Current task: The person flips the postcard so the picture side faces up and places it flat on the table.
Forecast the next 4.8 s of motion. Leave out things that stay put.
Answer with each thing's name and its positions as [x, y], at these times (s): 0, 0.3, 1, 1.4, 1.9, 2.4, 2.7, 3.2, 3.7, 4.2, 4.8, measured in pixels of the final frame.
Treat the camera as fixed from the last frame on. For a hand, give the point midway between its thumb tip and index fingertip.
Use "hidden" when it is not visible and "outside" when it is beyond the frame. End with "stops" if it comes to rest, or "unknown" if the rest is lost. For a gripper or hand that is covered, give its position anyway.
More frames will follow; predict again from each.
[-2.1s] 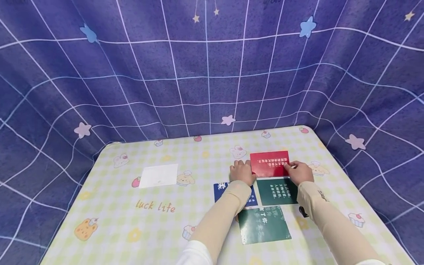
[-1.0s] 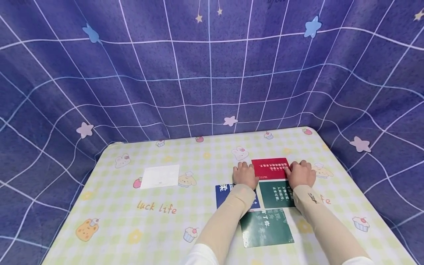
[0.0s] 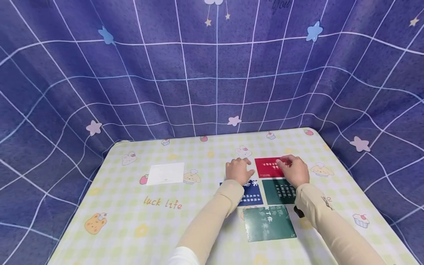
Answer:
red postcard with large white characters and a white back: [166, 174] [166, 174] [166, 174] [166, 174] [166, 174] [166, 174] [166, 174] [167, 173] [173, 176] [178, 178] [179, 179]
left hand: [248, 166] [242, 164] [219, 162] [202, 163] [183, 166] [161, 172] [154, 174] [152, 177] [159, 178] stops
right hand: [275, 160] [267, 160] [240, 161] [221, 163] [202, 165] [186, 171] [182, 172] [175, 177] [183, 177] [187, 174] [188, 176]

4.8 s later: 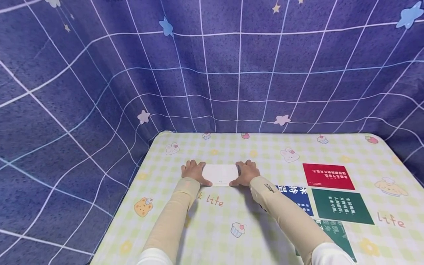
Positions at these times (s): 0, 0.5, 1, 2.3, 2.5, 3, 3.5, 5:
red postcard with large white characters and a white back: [220, 175] [220, 176] [221, 178] [220, 174] [220, 173] [227, 169] [240, 166] [274, 170]
left hand: [204, 173] [204, 174] [205, 177] [200, 177] [200, 175] [205, 173] [216, 168] [246, 173]
right hand: [229, 173] [229, 175] [230, 178] [231, 178] [232, 178] [238, 174] [253, 171] [286, 175]

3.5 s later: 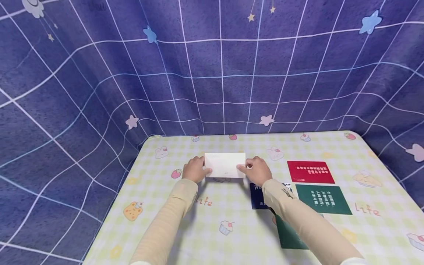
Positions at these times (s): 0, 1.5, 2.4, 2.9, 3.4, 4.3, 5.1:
red postcard with large white characters and a white back: [225, 165] [255, 168] [267, 172] [270, 178] [268, 178] [269, 176] [269, 168]
left hand: [203, 169] [232, 172] [241, 173] [244, 176] [241, 176] [245, 176] [246, 169]
right hand: [239, 170] [269, 172] [286, 172] [282, 176] [281, 176] [282, 176] [283, 172]

